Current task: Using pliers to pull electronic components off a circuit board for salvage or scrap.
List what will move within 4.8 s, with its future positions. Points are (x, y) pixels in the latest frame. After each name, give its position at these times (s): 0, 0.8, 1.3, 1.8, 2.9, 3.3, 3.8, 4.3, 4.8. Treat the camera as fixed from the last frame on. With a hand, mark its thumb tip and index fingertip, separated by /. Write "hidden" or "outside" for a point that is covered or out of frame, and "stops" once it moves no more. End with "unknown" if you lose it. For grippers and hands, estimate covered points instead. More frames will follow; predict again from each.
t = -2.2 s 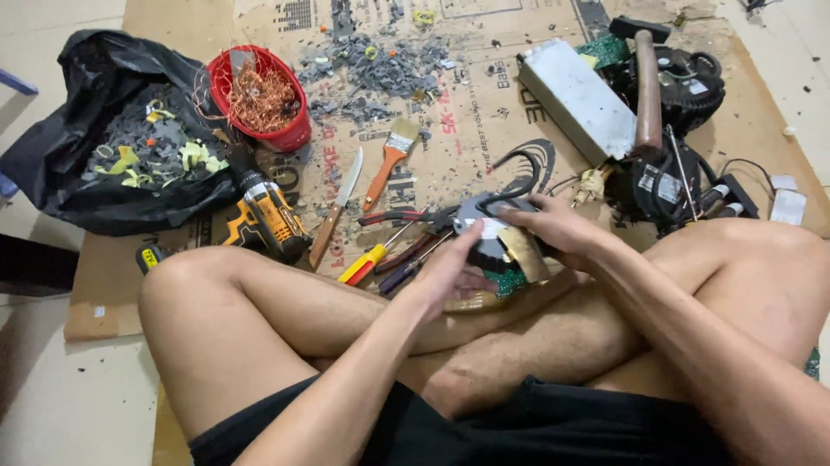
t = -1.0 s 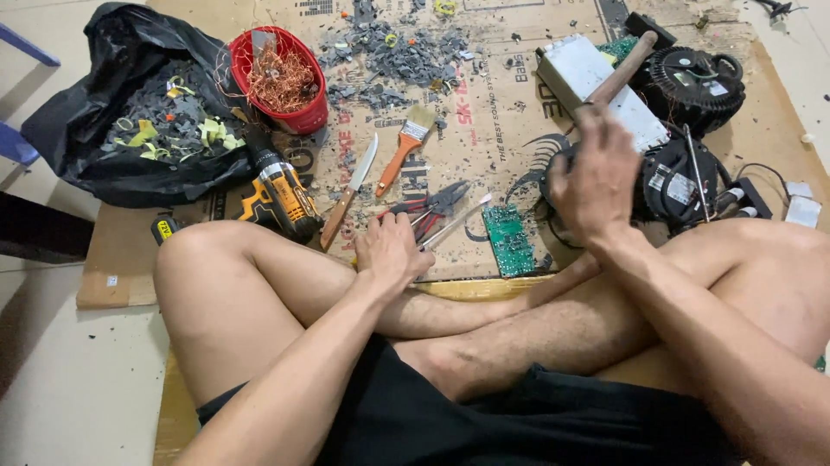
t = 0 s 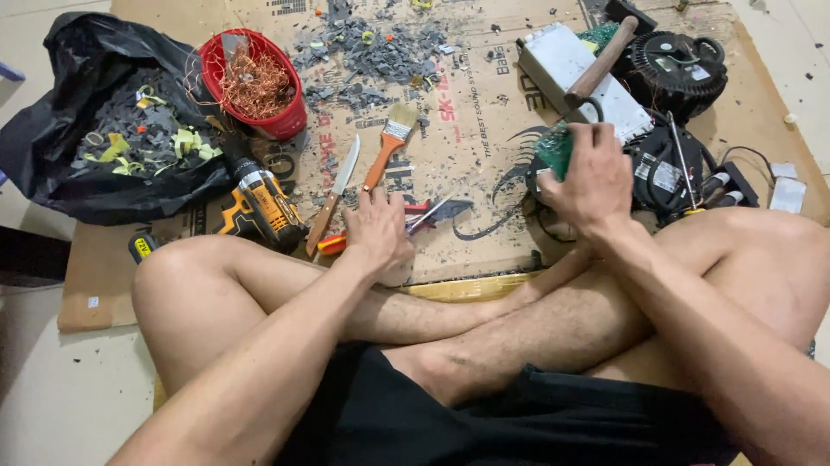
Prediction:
green circuit board: (556, 151) (566, 117) (565, 125) (525, 124) stops
red and black pliers: (428, 211) (411, 175) (401, 169) (392, 171) (559, 96) (550, 108) stops
yellow-handled screwdriver with red stripe: (333, 243) hidden hidden hidden (619, 83) (633, 97) stops
blue-handled screwdriver: (420, 219) (414, 201) (422, 175) (392, 165) (442, 74) stops
orange-handled paintbrush: (390, 142) (390, 142) (390, 142) (390, 142) (392, 130) (451, 147) (450, 138) (480, 212) (411, 154)
left hand: (399, 243)/(391, 212) (389, 213)/(382, 198) (382, 214)/(370, 178) (378, 208)/(367, 187) (381, 154)/(375, 145) (446, 170)/(437, 166) (443, 161)/(450, 153) (468, 214)/(460, 216) (405, 164)/(409, 175)
right hand: (553, 175)/(570, 128) (534, 163)/(584, 96) (542, 157)/(597, 96) (550, 158)/(575, 116) (602, 105)/(605, 83) (536, 176)/(528, 137) (538, 159)/(552, 134) (535, 158)/(547, 134) (532, 161)/(544, 133)

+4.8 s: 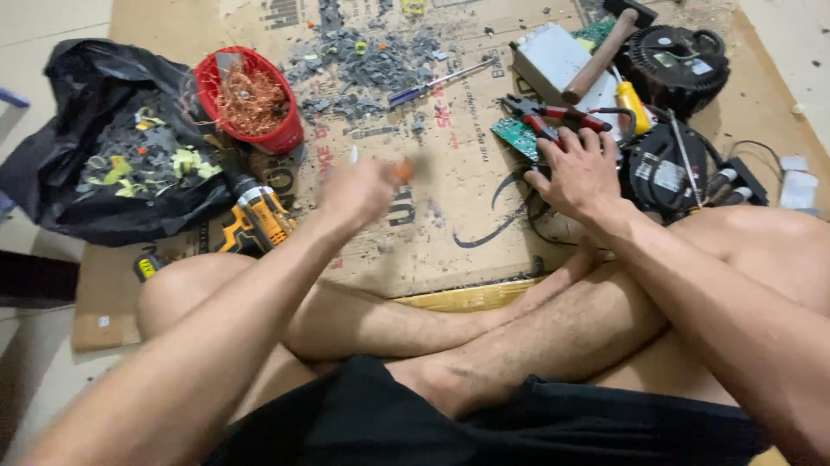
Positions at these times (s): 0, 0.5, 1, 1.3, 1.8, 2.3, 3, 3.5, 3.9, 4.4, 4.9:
orange-handled paintbrush: (402, 171) (415, 236) (423, 140) (480, 185) (358, 172) (314, 163) (336, 225) (355, 144) (368, 135) (354, 138) (374, 134)
wooden-handled knife: (353, 158) (353, 158) (353, 158) (353, 158) (353, 158) (353, 158) (413, 189) (490, 193) (490, 198) (502, 199) (507, 197)
left hand: (395, 182)/(400, 193) (398, 233)/(401, 233) (418, 153)/(416, 153) (462, 195)/(465, 190) (349, 179)/(338, 191) (300, 175)/(298, 168) (314, 226)/(326, 224) (341, 156)/(340, 154) (364, 152)/(365, 147) (359, 160)/(354, 163) (337, 197)/(319, 195)
right hand: (529, 171)/(541, 142) (530, 173)/(542, 142) (533, 178)/(544, 145) (532, 175)/(544, 146) (534, 176)/(545, 147) (491, 179)/(484, 142) (479, 218)/(464, 205) (508, 214)/(500, 204) (506, 218)/(498, 199) (504, 216)/(495, 193) (503, 212)/(497, 188)

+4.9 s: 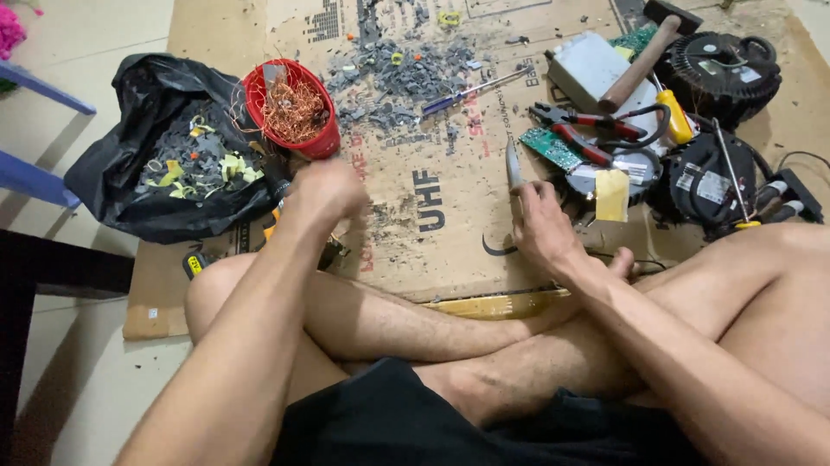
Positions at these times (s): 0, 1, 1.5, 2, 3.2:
orange-handled paintbrush: (396, 142) (431, 135) (404, 139) (422, 151) (422, 151)
wooden-handled knife: (516, 192) (521, 179) (511, 179) (469, 218) (484, 249)
left hand: (359, 200)/(343, 198) (423, 154)/(422, 146) (432, 164)/(418, 148) (472, 214)/(481, 234) (484, 259)/(486, 275)
right hand: (519, 217)/(513, 194) (524, 204)/(530, 196) (519, 206)/(523, 192) (588, 189)/(619, 161) (767, 141)/(735, 166)

